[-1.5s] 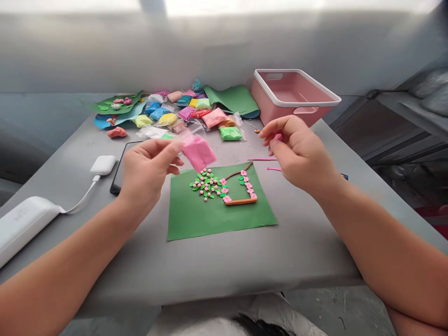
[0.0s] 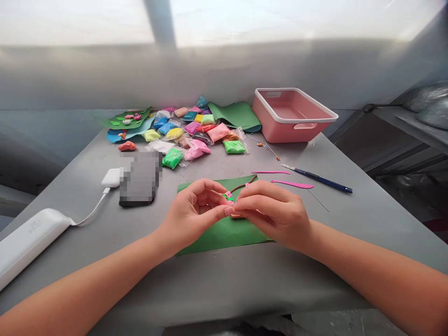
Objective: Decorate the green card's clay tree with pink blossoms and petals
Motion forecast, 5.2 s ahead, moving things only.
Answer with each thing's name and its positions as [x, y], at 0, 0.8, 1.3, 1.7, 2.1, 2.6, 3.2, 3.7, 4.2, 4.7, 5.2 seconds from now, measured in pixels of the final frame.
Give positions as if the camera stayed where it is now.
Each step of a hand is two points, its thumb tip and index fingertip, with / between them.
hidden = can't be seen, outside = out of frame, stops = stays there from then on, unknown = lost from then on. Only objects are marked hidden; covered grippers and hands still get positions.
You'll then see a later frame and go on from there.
pink clay petal: hidden hidden hidden hidden hidden hidden hidden [244, 211] [242, 222] hidden hidden
left hand: [237, 214]/[224, 196] [234, 202]/[230, 198] [223, 184]/[225, 190] [228, 193]/[224, 191] [214, 183]/[219, 186] [228, 198]/[227, 199] [228, 208]/[238, 195] [227, 223]/[241, 199] [223, 223]/[230, 198] [229, 210]/[227, 197] [224, 209]/[227, 190]
right hand: [237, 208]/[234, 213] [254, 185]/[245, 188] [249, 184]/[244, 182] [243, 190]/[241, 192] [240, 197]/[240, 204] [240, 207]/[238, 210] [242, 214]/[241, 216] [238, 217]/[237, 210] [235, 228]/[236, 204] [245, 217]/[236, 226] [242, 204]/[230, 208]

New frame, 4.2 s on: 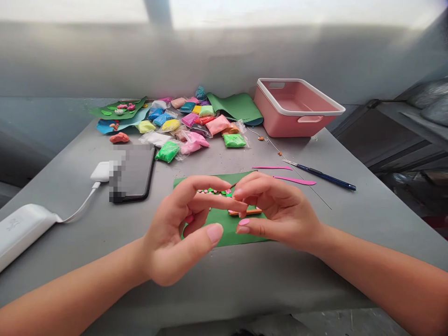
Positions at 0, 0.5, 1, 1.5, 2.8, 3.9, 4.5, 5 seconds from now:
small ball of pink clay: hidden hidden hidden hidden hidden [186, 178] [186, 176] [195, 191]
left hand: [221, 225]/[230, 195] [228, 209]/[226, 194] [223, 207]/[226, 186] [200, 175]/[208, 177] [185, 162]/[193, 183] [186, 166]/[194, 183] [186, 161]/[194, 185] [193, 193]/[212, 203]
right hand: [235, 229]/[236, 203] [246, 216]/[237, 228] [243, 202]/[230, 207] [245, 194]/[234, 193] [241, 196]/[240, 207] [253, 184]/[256, 192] [247, 197]/[247, 197] [249, 215]/[243, 221]

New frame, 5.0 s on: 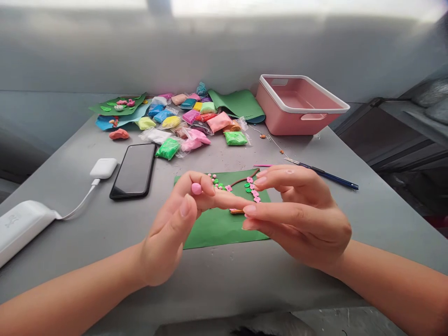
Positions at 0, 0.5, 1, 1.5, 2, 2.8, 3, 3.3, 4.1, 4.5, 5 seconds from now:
small ball of pink clay: [197, 189] [196, 187] [193, 184] [205, 190] [213, 190] hidden hidden hidden hidden hidden hidden
left hand: [195, 190]/[214, 202] [207, 190]/[208, 200] [204, 179]/[203, 196] [214, 185]/[220, 203] [230, 191]/[232, 188] [228, 185]/[227, 201] [224, 184]/[226, 198] [223, 182]/[225, 197] stops
right hand: [252, 214]/[246, 220] [236, 234]/[239, 223] [233, 224]/[230, 212] [242, 206]/[234, 210] [246, 201]/[234, 203] [242, 192]/[242, 200] [241, 193]/[238, 198] [240, 200]/[242, 209] [236, 210]/[236, 216] stops

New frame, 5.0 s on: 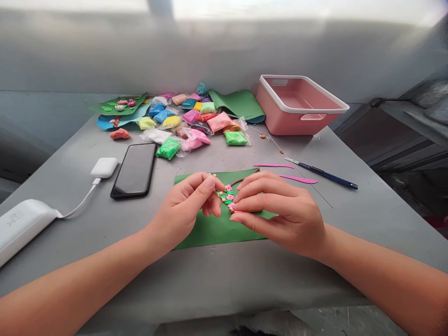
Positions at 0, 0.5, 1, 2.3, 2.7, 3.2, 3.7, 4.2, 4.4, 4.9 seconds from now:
pink plastic sculpting tool: [274, 166] [274, 166] [274, 166] [274, 166] [274, 166] [274, 166] [282, 171] [290, 174] [262, 190] [240, 204]
left hand: [222, 178]/[223, 194] [217, 173]/[220, 189] [205, 167]/[208, 182] [202, 186]/[208, 203] [219, 204]/[227, 200] [208, 182]/[206, 200] [211, 186]/[207, 205] [208, 185]/[200, 208] [208, 184]/[200, 205] [198, 177]/[193, 201]
right hand: [234, 211]/[234, 217] [236, 205]/[234, 210] [232, 238]/[222, 208] [246, 228]/[231, 206] [260, 192]/[250, 194] [290, 165]/[280, 164] [284, 169]/[285, 177] [289, 166]/[279, 158] [255, 182]/[249, 173] [228, 213]/[228, 216]

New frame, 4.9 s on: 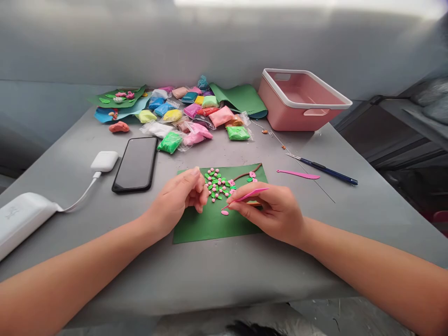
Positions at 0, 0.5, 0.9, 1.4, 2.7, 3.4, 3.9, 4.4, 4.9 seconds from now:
small ball of pink clay: hidden [195, 182] [195, 183] [195, 182] hidden [235, 232] [230, 227] [230, 222] [227, 226]
pink plastic sculpting tool: [248, 195] [243, 198] [243, 198] [242, 199] [303, 165] [265, 253] [277, 252] [279, 247] [275, 253]
left hand: [203, 170]/[198, 193] [198, 175]/[199, 189] [199, 174]/[199, 190] [199, 174]/[199, 189] [212, 181]/[217, 184] [238, 235]/[245, 221] [240, 231]/[232, 219] [238, 228]/[247, 220] [242, 239]/[242, 226]
right hand: [233, 206]/[234, 209] [231, 206]/[233, 211] [230, 206]/[232, 211] [230, 207]/[231, 212] [279, 174]/[275, 172] [243, 231]/[232, 234] [252, 226]/[238, 233] [247, 222]/[237, 225] [249, 225]/[233, 231]

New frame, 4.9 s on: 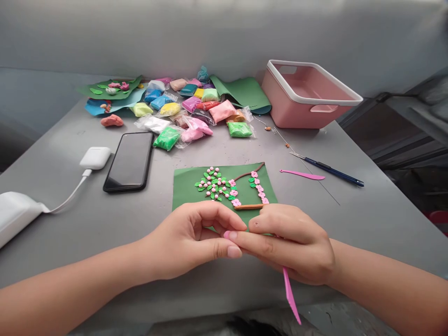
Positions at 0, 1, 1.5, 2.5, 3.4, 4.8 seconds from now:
small ball of pink clay: [228, 235] [234, 217] hidden hidden hidden hidden
pink plastic sculpting tool: [287, 278] [314, 256] [308, 253] [287, 249] [295, 253] [252, 275]
left hand: [244, 251]/[244, 235] [236, 215]/[239, 212] [226, 198]/[222, 198] [221, 191]/[222, 189] [221, 190]/[222, 189] [199, 176]/[205, 175]
right hand: [253, 236]/[234, 240] [256, 221]/[252, 221] [250, 222]/[248, 225] [248, 221]/[244, 225] [248, 224]/[244, 228] [241, 242]/[218, 213]

